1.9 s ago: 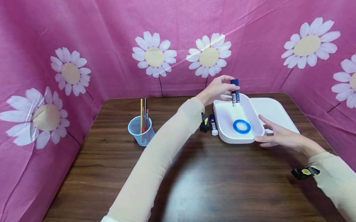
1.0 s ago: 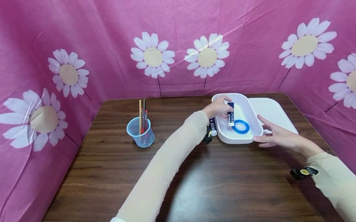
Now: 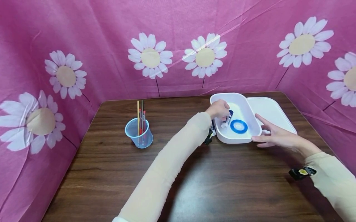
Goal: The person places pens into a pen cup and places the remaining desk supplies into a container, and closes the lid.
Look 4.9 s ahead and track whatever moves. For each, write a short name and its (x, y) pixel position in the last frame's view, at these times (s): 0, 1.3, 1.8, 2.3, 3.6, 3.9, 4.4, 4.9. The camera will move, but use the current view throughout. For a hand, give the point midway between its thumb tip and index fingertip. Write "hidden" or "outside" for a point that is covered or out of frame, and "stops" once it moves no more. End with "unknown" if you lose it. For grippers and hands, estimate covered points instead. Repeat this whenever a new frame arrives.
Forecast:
blue and white glue stick: (228, 119) (218, 115) stops
blue and white glue stick: (213, 130) (213, 130) (213, 130) (211, 125) (212, 127) (212, 127) (211, 127) (210, 121)
left hand: (233, 112) (216, 109) (212, 115) (216, 118) (218, 120) (218, 121) (216, 119) (217, 113)

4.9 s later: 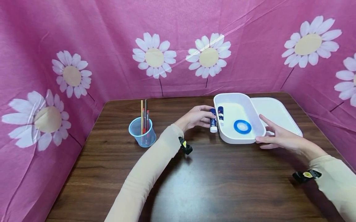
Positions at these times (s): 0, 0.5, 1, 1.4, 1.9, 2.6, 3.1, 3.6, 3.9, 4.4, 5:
blue and white glue stick: (213, 120) (220, 113) (228, 111) (233, 112) (239, 111) (241, 109) (239, 112) (235, 119) (233, 120) (233, 122) (234, 125)
left hand: (220, 113) (226, 104) (235, 103) (241, 103) (248, 103) (251, 99) (248, 104) (245, 112) (243, 113) (242, 115) (244, 118)

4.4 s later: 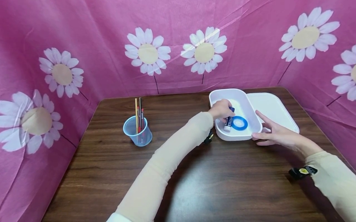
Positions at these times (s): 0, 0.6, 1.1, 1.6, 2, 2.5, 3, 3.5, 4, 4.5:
left hand: (238, 112) (241, 115) (240, 112) (235, 107) (223, 112) (220, 119) stops
right hand: (261, 123) (261, 123) (261, 123) (261, 123) (261, 123) (260, 123) (261, 123) (261, 123) (285, 112) (304, 120)

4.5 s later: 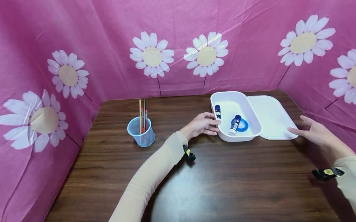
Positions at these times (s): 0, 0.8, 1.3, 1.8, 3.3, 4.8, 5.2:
white plastic container lid: (270, 117) (268, 116) (271, 115) (273, 113) (272, 108) (277, 108) (282, 100)

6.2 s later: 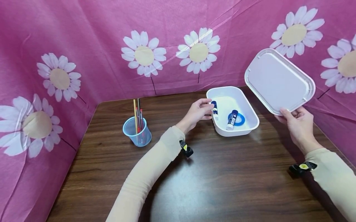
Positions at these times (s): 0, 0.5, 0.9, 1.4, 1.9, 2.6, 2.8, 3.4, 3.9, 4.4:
white plastic container lid: (279, 82) (267, 82) (249, 90) (241, 97) (234, 100) (230, 104) (229, 106) stops
left hand: (217, 102) (226, 95) (235, 92) (227, 90) (218, 91) (214, 94) (214, 96) (215, 99) (216, 102) (217, 102)
right hand: (289, 106) (285, 104) (280, 104) (275, 108) (258, 117) (248, 127) (247, 128) (248, 129) (246, 129) (244, 128)

